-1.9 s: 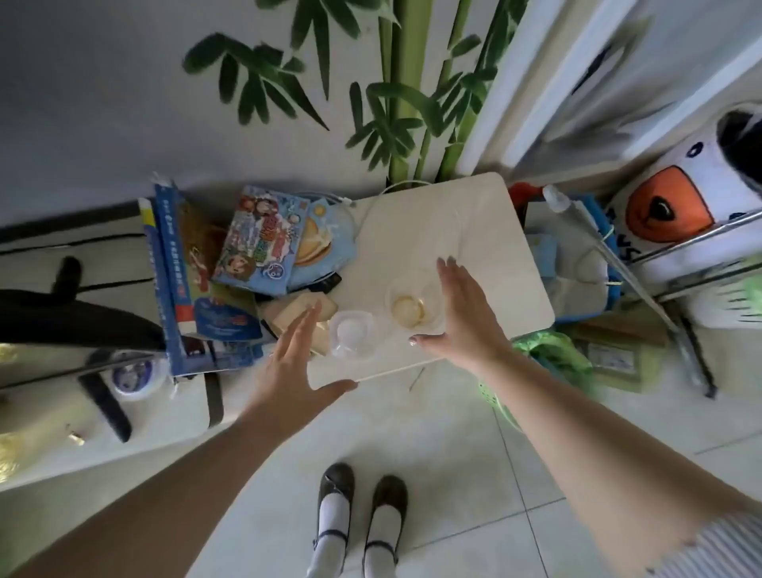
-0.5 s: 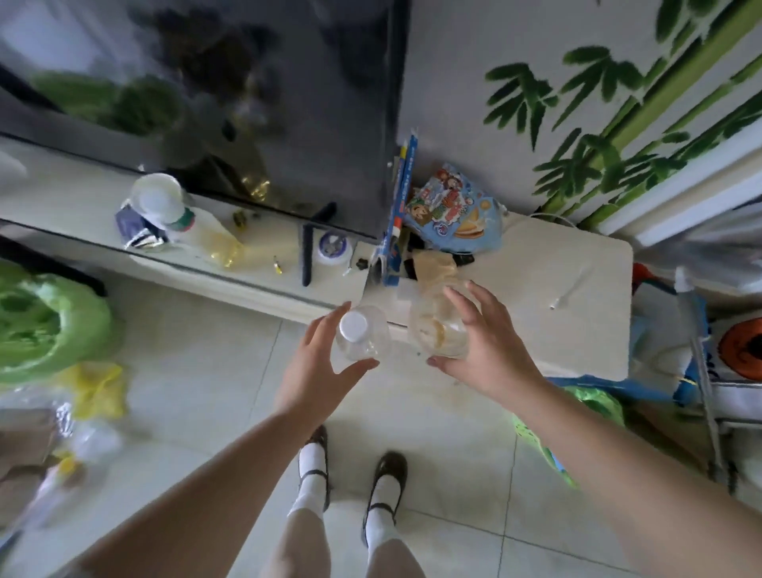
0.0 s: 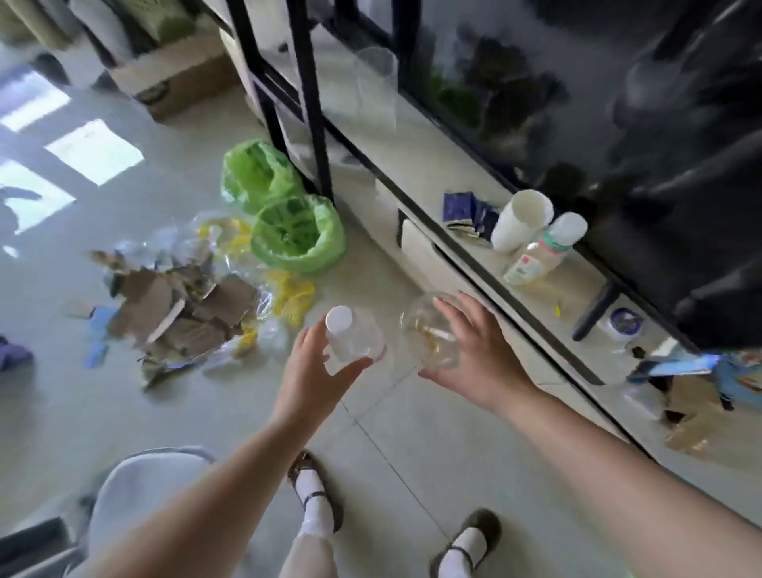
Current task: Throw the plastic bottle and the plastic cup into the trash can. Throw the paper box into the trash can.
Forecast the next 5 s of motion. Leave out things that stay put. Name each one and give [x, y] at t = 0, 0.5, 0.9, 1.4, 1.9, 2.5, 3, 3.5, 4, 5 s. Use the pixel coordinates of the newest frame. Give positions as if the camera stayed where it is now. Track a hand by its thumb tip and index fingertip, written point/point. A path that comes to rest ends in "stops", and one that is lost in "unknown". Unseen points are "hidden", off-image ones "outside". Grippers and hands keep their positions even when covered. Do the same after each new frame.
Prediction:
clear plastic bottle with white cap: [352, 335] [208, 260] [224, 197] [276, 217] [275, 237] stops
clear plastic cup with straw: [432, 331] [281, 244] [297, 201] [309, 227] [304, 240] stops
crushed brown paper box: [693, 394] [693, 394] [693, 394] [693, 394] [693, 394] [693, 394] [693, 394] [693, 394] [689, 389] [670, 407]
flattened tan paper box: [697, 431] [697, 431] [697, 431] [697, 431] [697, 431] [697, 431] [697, 431] [697, 431] [704, 431] [751, 440]
left hand: [367, 361]/[336, 325] [212, 274]/[187, 241] [229, 193]/[208, 178] [276, 217]/[267, 196] [276, 221]/[267, 203] [327, 214]/[334, 200] [545, 394]/[548, 378] [743, 460]/[738, 443] [726, 400]/[700, 374] [710, 411]/[690, 391]
right hand: [418, 371]/[434, 296] [256, 270]/[267, 204] [276, 208]/[293, 170] [287, 230]/[307, 216] [290, 223]/[311, 206] [364, 236]/[393, 234] [582, 422]/[606, 430] [737, 496]/[750, 497] [723, 443]/[746, 433] outside

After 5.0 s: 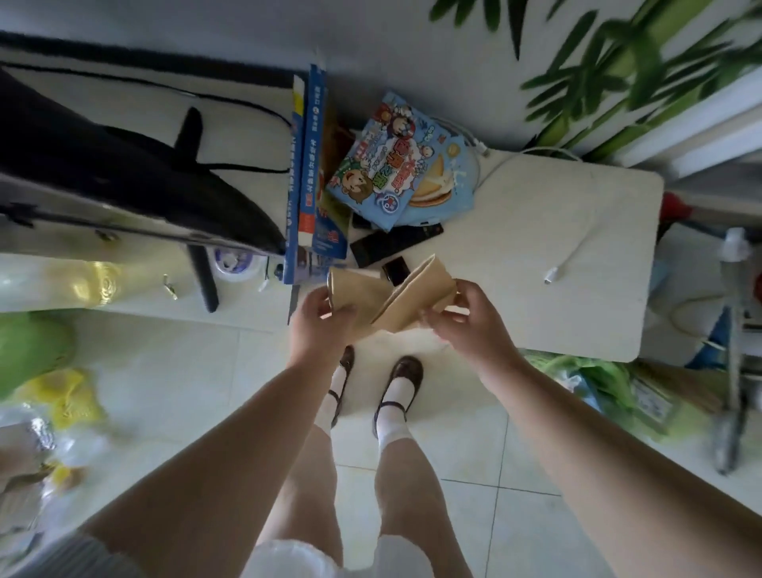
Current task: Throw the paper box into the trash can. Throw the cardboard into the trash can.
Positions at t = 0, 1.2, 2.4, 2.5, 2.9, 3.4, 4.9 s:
crushed brown paper box: [357, 300] outside outside outside outside hidden hidden
flattened tan paper box: [417, 296] outside outside outside outside hidden hidden
left hand: [355, 304]/[341, 285] outside outside outside outside outside outside
right hand: [420, 311]/[438, 286] outside outside outside outside outside outside

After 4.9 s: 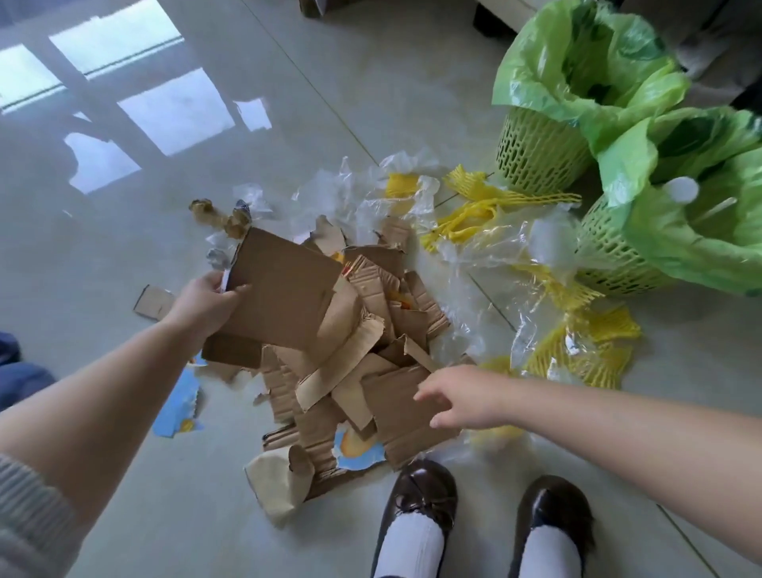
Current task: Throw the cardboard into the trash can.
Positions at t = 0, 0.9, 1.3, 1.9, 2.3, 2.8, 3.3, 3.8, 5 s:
flat cardboard bunch with white label: [276, 293] [293, 305] [291, 311] [291, 317] [289, 313] [288, 317] [305, 314] [313, 239] outside
bunch of torn square cardboard pieces: [407, 412] [435, 456] [440, 471] [439, 486] [396, 426] [426, 390] [467, 420] [478, 306] outside
left hand: [254, 282]/[246, 285] [275, 300]/[262, 297] [274, 305]/[265, 298] [274, 306]/[266, 296] [271, 309]/[263, 300] [271, 313]/[262, 305] [285, 311]/[277, 302] [290, 243]/[284, 233] outside
right hand: [428, 419]/[412, 392] [416, 439]/[407, 388] [411, 456]/[416, 411] [417, 462]/[426, 440] [389, 403]/[392, 381] [425, 372]/[419, 355] [457, 405]/[456, 382] [484, 288]/[491, 270] outside

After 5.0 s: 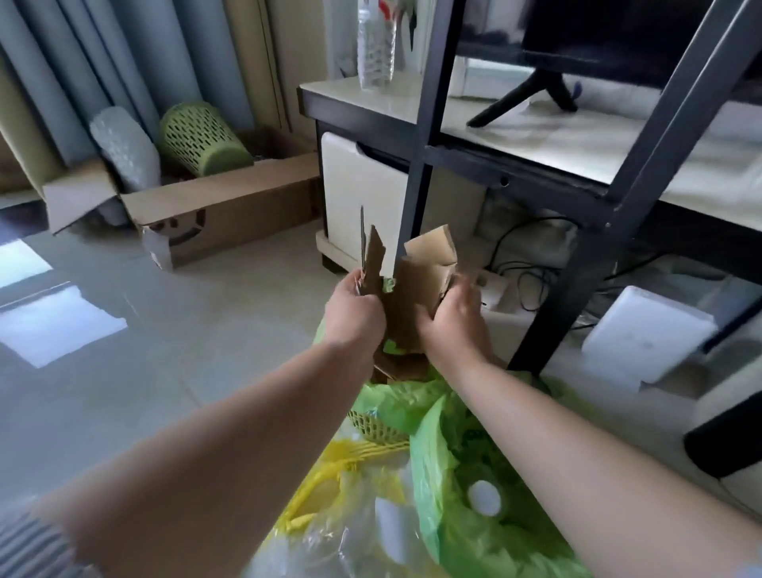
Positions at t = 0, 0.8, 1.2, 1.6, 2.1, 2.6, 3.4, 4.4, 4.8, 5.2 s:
flat cardboard bunch with white label: [373, 268] [381, 336] [376, 350] stops
bunch of torn square cardboard pieces: [419, 292] [402, 341] [402, 360] stops
left hand: [376, 314]/[394, 280] [384, 321]/[377, 313] [156, 558]/[166, 538] outside outside outside outside outside outside outside
right hand: [420, 300]/[449, 281] [401, 324]/[404, 310] [259, 491]/[252, 514] outside outside outside outside outside outside outside

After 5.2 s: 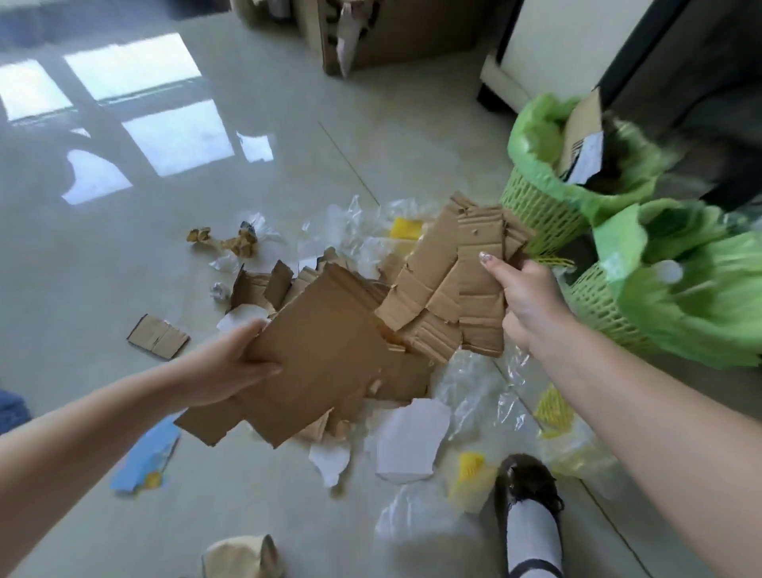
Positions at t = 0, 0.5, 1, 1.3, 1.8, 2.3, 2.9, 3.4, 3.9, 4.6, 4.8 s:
long torn cardboard pieces: [307, 355] [547, 71] [624, 20] [625, 49] [596, 78] [593, 108] [585, 119] [569, 132] stops
bunch of creased cardboard strips: [458, 277] [684, 147] [692, 108] [666, 129] [714, 85] [639, 103] [610, 118] [598, 128] stops
cardboard bunch with orange tape: hidden hidden hidden hidden hidden hidden hidden hidden [413, 349] [366, 346] [365, 343]
left hand: [281, 366]/[280, 347] [520, 127]/[548, 99] [604, 66]/[609, 45] [613, 109]/[613, 76] [582, 126]/[588, 100] [582, 133]/[579, 131] [593, 112]/[585, 75] [575, 118]/[571, 92] [410, 283]/[419, 276] [299, 370]/[338, 355] [286, 380]/[310, 355]
right hand: [477, 256]/[477, 254] [726, 128]/[723, 131] outside [673, 88]/[697, 101] [725, 80]/outside [607, 134]/[613, 152] [606, 114]/[608, 128] [621, 93]/[636, 82] [476, 276]/[467, 261] [377, 375]/[380, 338] [369, 374]/[377, 347]

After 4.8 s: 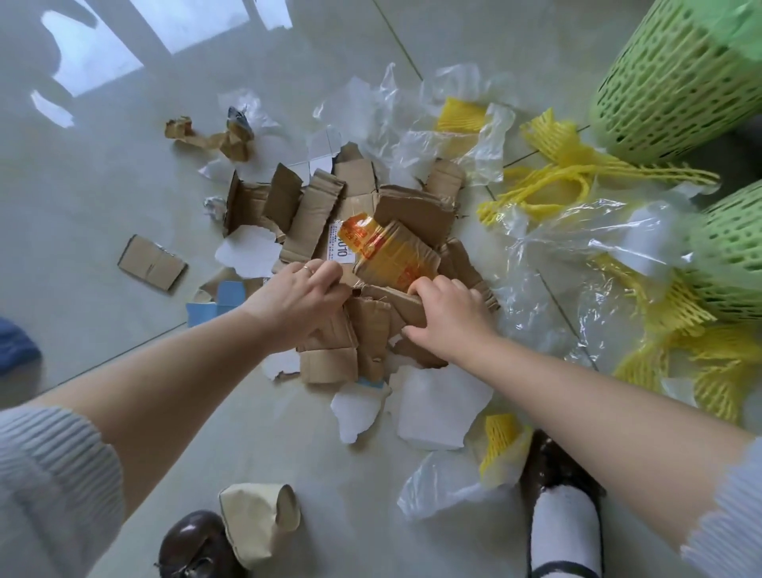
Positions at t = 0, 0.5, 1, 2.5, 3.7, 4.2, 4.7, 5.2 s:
bunch of jagged cardboard scraps: [329, 340] [321, 350] [305, 210] [357, 133] outside outside outside outside
cardboard bunch with orange tape: [395, 286] [398, 278] [395, 262] [504, 213] outside outside outside outside
left hand: [297, 327]/[325, 297] [322, 326]/[338, 297] [294, 211]/[287, 204] [337, 150]/[317, 150] outside outside outside [691, 35]/[748, 3]
right hand: [399, 324]/[411, 290] [415, 297]/[423, 289] [406, 282]/[422, 278] [511, 218]/[515, 201] outside outside outside outside

